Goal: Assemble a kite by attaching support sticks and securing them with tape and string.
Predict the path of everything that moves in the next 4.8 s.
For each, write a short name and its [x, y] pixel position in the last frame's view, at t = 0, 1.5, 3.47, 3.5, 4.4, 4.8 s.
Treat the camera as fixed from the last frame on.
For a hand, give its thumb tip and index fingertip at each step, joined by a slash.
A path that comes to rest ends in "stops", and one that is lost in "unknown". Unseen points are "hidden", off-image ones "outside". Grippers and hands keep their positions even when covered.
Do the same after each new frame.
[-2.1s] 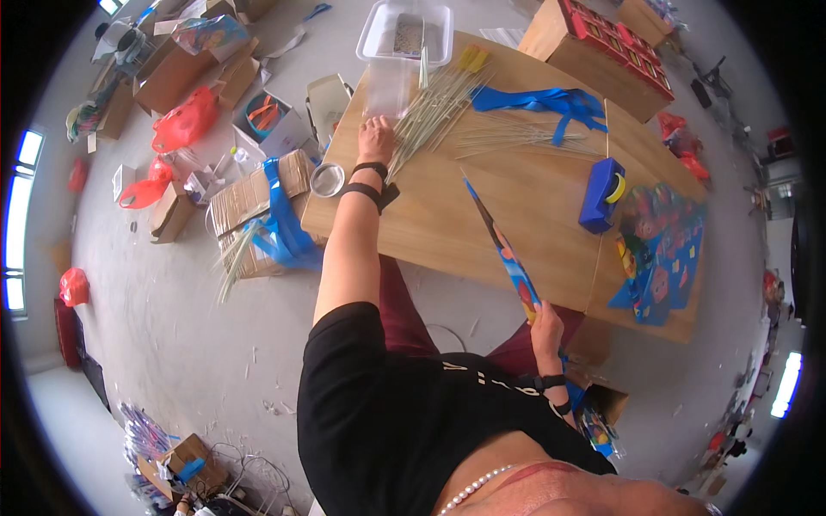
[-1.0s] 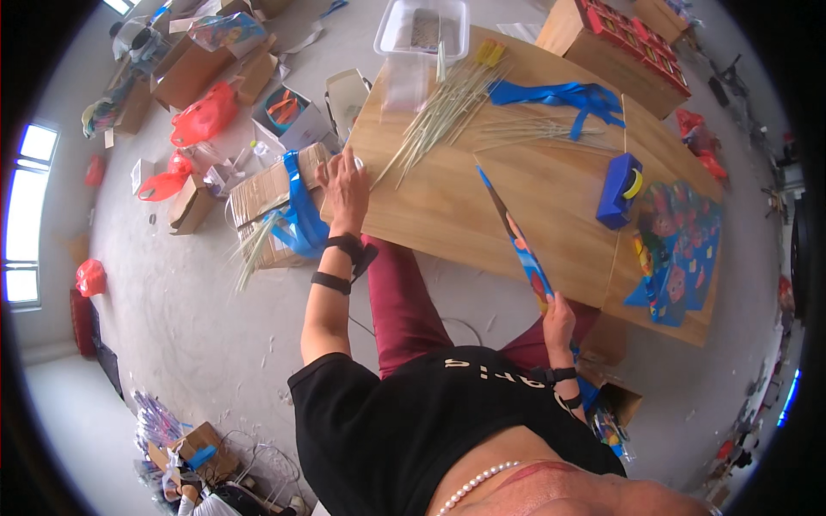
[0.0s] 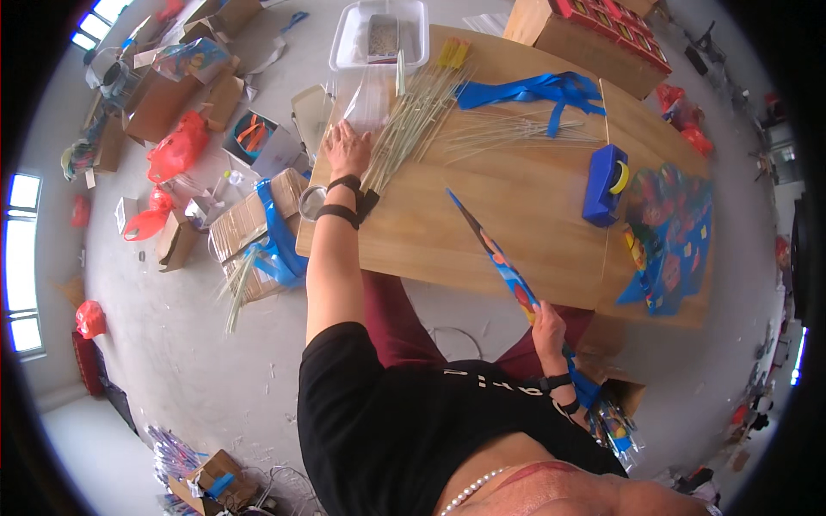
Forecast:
rolled blue cartoon kite: [499, 261] [539, 289] [541, 332] [540, 334] [520, 311] [518, 291]
clear plastic sleeve: [366, 103] [397, 180] [427, 233] [427, 233] [468, 223] [494, 172]
left hand: [368, 134]/[342, 120] [442, 217]/[436, 218] [480, 278]/[478, 276] [480, 278]/[478, 276] [523, 316]/[529, 307] [528, 262]/[521, 241]
right hand: [536, 306]/[537, 303] [558, 344]/[559, 345] [572, 362]/[568, 363] [572, 362]/[568, 363] [532, 332]/[533, 331] [529, 327]/[526, 332]

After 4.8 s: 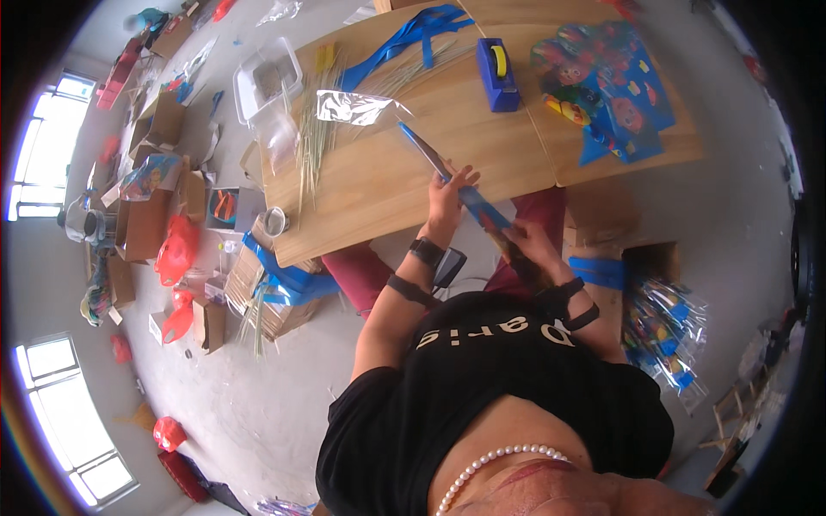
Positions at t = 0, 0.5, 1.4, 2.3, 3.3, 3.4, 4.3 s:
rolled blue cartoon kite: [474, 204] [469, 206] [418, 135] [405, 106] [391, 138] [388, 141] [396, 142]
clear plastic sleeve: [391, 120] [403, 126] [410, 121] [405, 106] [394, 146] [391, 148] [398, 150]
left hand: [463, 173]/[453, 161] [443, 156]/[438, 141] [408, 102]/[409, 93] [414, 96]/[415, 90] [409, 208]/[390, 195] [405, 216]/[386, 200] [449, 243]/[444, 238]
right hand: [504, 232]/[507, 239] [504, 249]/[505, 243] [465, 252]/[462, 234] [470, 231]/[466, 230] [467, 238]/[468, 226] [464, 240]/[463, 231] [449, 232]/[448, 223]

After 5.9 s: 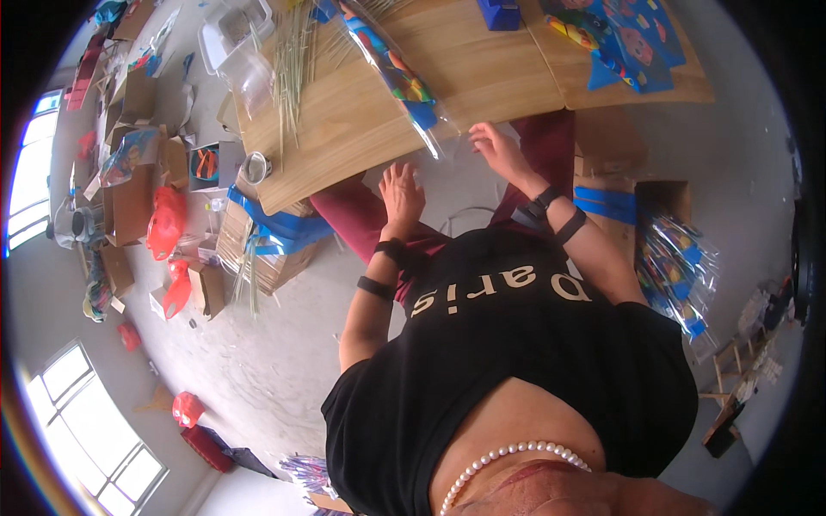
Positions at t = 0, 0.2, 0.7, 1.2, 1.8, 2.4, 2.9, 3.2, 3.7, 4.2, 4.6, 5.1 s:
rolled blue cartoon kite: [390, 64] [392, 62] [390, 63] [392, 67] [390, 68] [391, 71] [391, 73] [391, 73] [393, 75] [400, 77] [471, 74] [678, 167]
clear plastic sleeve: [394, 72] [395, 70] [394, 71] [396, 75] [394, 76] [395, 78] [395, 79] [395, 80] [397, 81] [404, 83] [474, 81] [676, 168]
left hand: [423, 182]/[420, 172] [428, 188]/[423, 173] [441, 172]/[440, 163] [434, 172]/[432, 166] [433, 171]/[432, 166] [429, 169]/[431, 168] [427, 171]/[429, 171] [428, 170]/[430, 170] [432, 168]/[433, 165] [440, 161]/[445, 168] [505, 123]/[500, 124] [525, 149]/[527, 144]
right hand: [480, 144]/[475, 135] [479, 147]/[471, 135] [473, 151]/[467, 148] [479, 153]/[468, 152] [470, 157]/[466, 152] [465, 152]/[467, 153] [462, 152]/[465, 156] [462, 151]/[466, 155] [461, 149]/[464, 152] [470, 156]/[473, 164] [514, 168]/[519, 137] [747, 229]/[738, 229]

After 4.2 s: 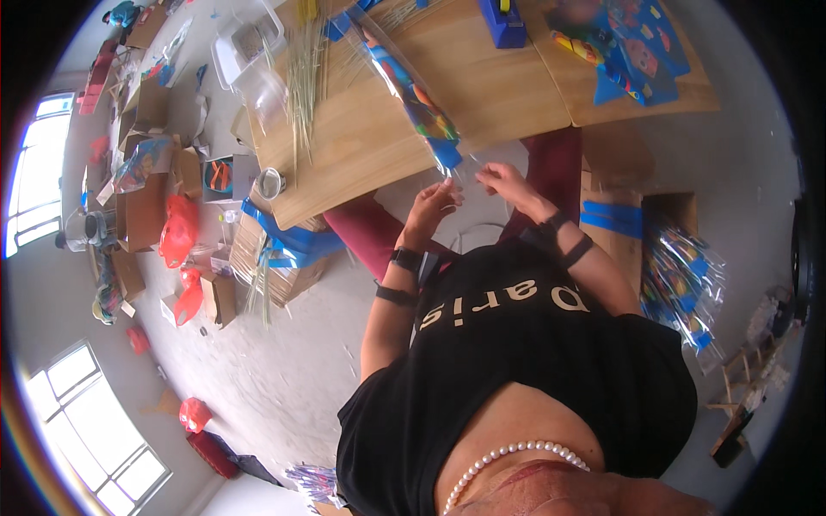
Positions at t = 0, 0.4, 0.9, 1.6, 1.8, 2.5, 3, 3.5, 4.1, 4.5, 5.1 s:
rolled blue cartoon kite: [408, 95] [476, 94] [681, 180] [689, 293] [692, 248] hidden hidden hidden hidden hidden hidden
clear plastic sleeve: [412, 102] [480, 100] [679, 182] [691, 297] [695, 251] hidden hidden hidden hidden hidden hidden
left hand: [448, 179]/[453, 187] [510, 143]/[505, 143] [530, 167]/[533, 162] [520, 158]/[522, 153] [493, 147]/[494, 144] [514, 142]/[515, 139] [552, 51]/[542, 74] [553, 90]/[551, 92] [554, 89]/[549, 102] [560, 86]/[555, 93] [564, 96]/[556, 100]
right hand: [478, 174]/[480, 182] [519, 187]/[525, 156] [749, 239]/[741, 239] [710, 328]/[719, 350] [707, 258]/[721, 274] [614, 77]/[622, 80] [610, 119]/[612, 118] [597, 130]/[597, 128] [576, 118]/[564, 121] [593, 108]/[568, 115] [582, 108]/[575, 105]

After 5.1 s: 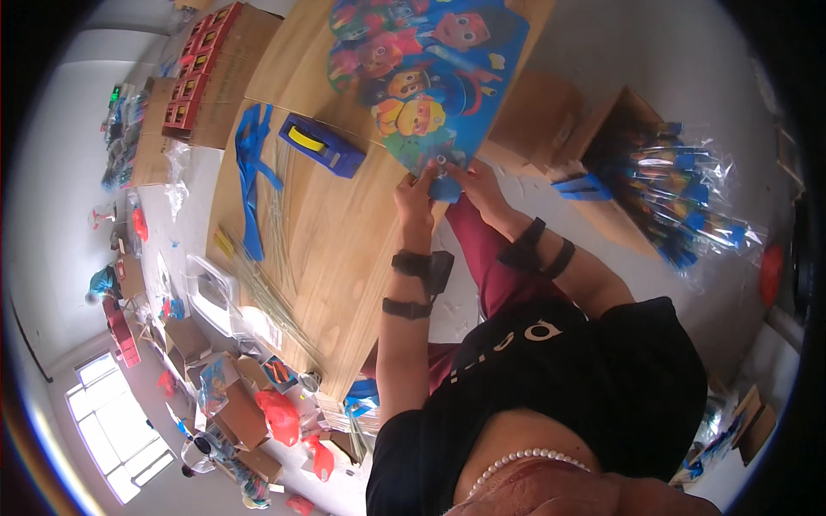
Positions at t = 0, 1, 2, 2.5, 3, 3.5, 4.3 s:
flat blue cartoon kite sheet: [423, 80] [362, 191] [352, 291] [345, 329] [334, 330] [341, 287] [331, 292]
left hand: [431, 164]/[430, 170] [304, 238]/[277, 228] [324, 326]/[302, 326] [402, 295]/[361, 282] [408, 314]/[375, 305] [337, 323]/[328, 329] [335, 313]/[320, 318]
right hand: [449, 165]/[445, 163] [470, 284]/[465, 283] [470, 320]/[473, 316] [493, 323]/[497, 309] [423, 263]/[418, 252] [421, 266]/[393, 250] [424, 267]/[393, 250]

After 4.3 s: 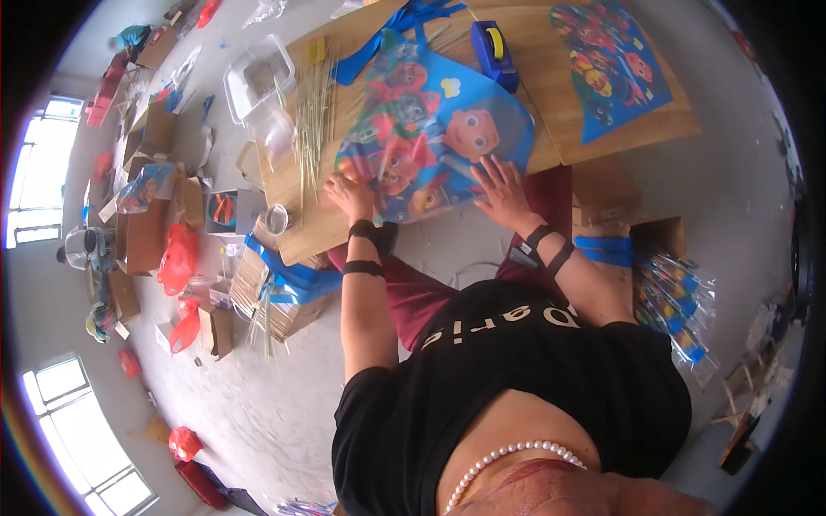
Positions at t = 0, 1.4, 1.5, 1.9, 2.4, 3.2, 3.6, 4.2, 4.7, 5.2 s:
flat blue cartoon kite sheet: [430, 139] [428, 147] [425, 145] [426, 145] [422, 145] [421, 144] [420, 143] [411, 144] [420, 147] [420, 147]
thin support stick: hidden hidden hidden hidden hidden [407, 54] [374, 40] [393, 126] [427, 146] [435, 155]
left hand: [358, 181]/[341, 175] [466, 184]/[471, 158] [454, 177]/[463, 150] [416, 131]/[400, 110] [422, 69]/[419, 63] [406, 53]/[408, 47] [381, 41]/[384, 36] [395, 129]/[393, 127] [399, 148]/[402, 132] [410, 171]/[407, 157]
right hand: [478, 202]/[473, 167] [438, 189]/[432, 169] [435, 188]/[428, 168] [472, 156]/[466, 136] [469, 161]/[461, 137] unknown

